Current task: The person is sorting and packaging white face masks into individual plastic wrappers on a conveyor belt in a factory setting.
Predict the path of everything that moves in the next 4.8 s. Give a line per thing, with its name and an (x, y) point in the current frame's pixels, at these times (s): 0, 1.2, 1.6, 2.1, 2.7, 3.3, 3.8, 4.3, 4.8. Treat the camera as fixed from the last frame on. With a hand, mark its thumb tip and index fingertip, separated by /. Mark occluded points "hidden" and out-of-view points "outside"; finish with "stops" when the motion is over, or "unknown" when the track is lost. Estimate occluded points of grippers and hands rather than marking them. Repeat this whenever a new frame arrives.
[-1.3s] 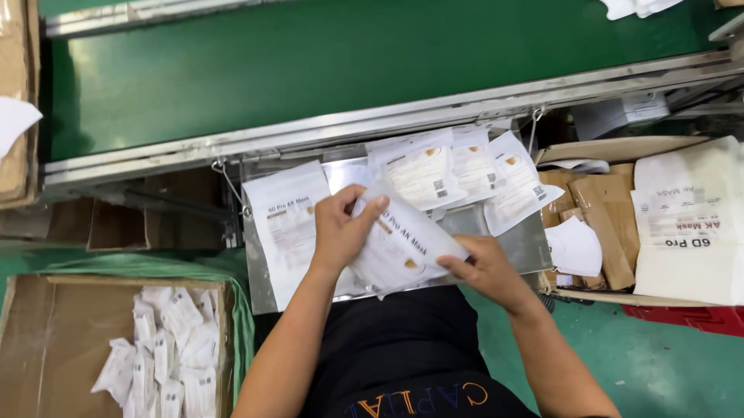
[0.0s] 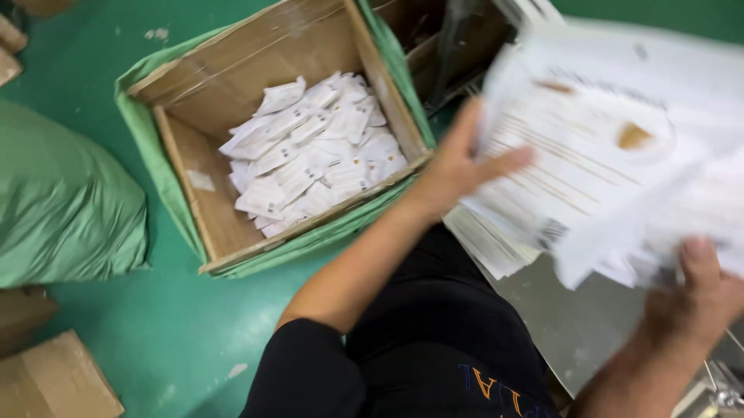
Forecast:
stack of white masks with ear loops: hidden outside outside outside outside outside outside (614, 256) (629, 312)
left hand: (524, 160)/(506, 100) (738, 179)/outside outside outside outside outside outside (658, 254)/(648, 251) (684, 316)/(661, 306)
right hand: (682, 240)/(718, 201) outside outside outside outside outside outside outside outside

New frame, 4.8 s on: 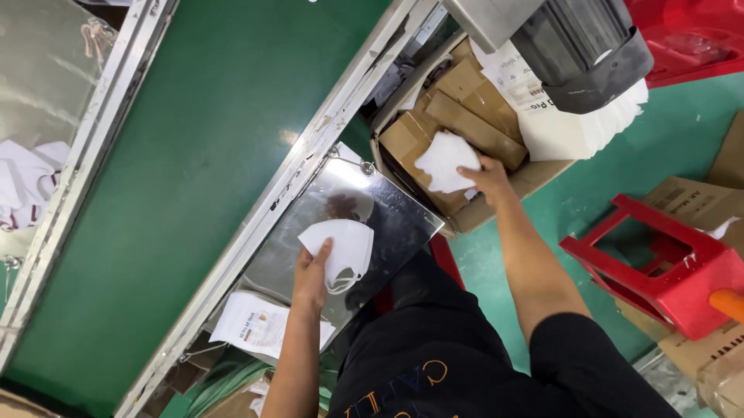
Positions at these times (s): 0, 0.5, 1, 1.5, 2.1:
stack of white masks with ear loops: (341, 247) (355, 218) (272, 270) (277, 307) (234, 301)
white folded face mask: (446, 161) (366, 214) (276, 265) (294, 303) (298, 268)
left hand: (328, 243)/(328, 236) (335, 216)/(339, 202) (241, 277)/(240, 257) (258, 300)/(240, 279) (207, 305)/(219, 281)
right hand: (459, 171)/(465, 166) (386, 191)/(377, 170) (372, 216)/(378, 188) (313, 266)/(293, 234) (314, 256)/(297, 213)

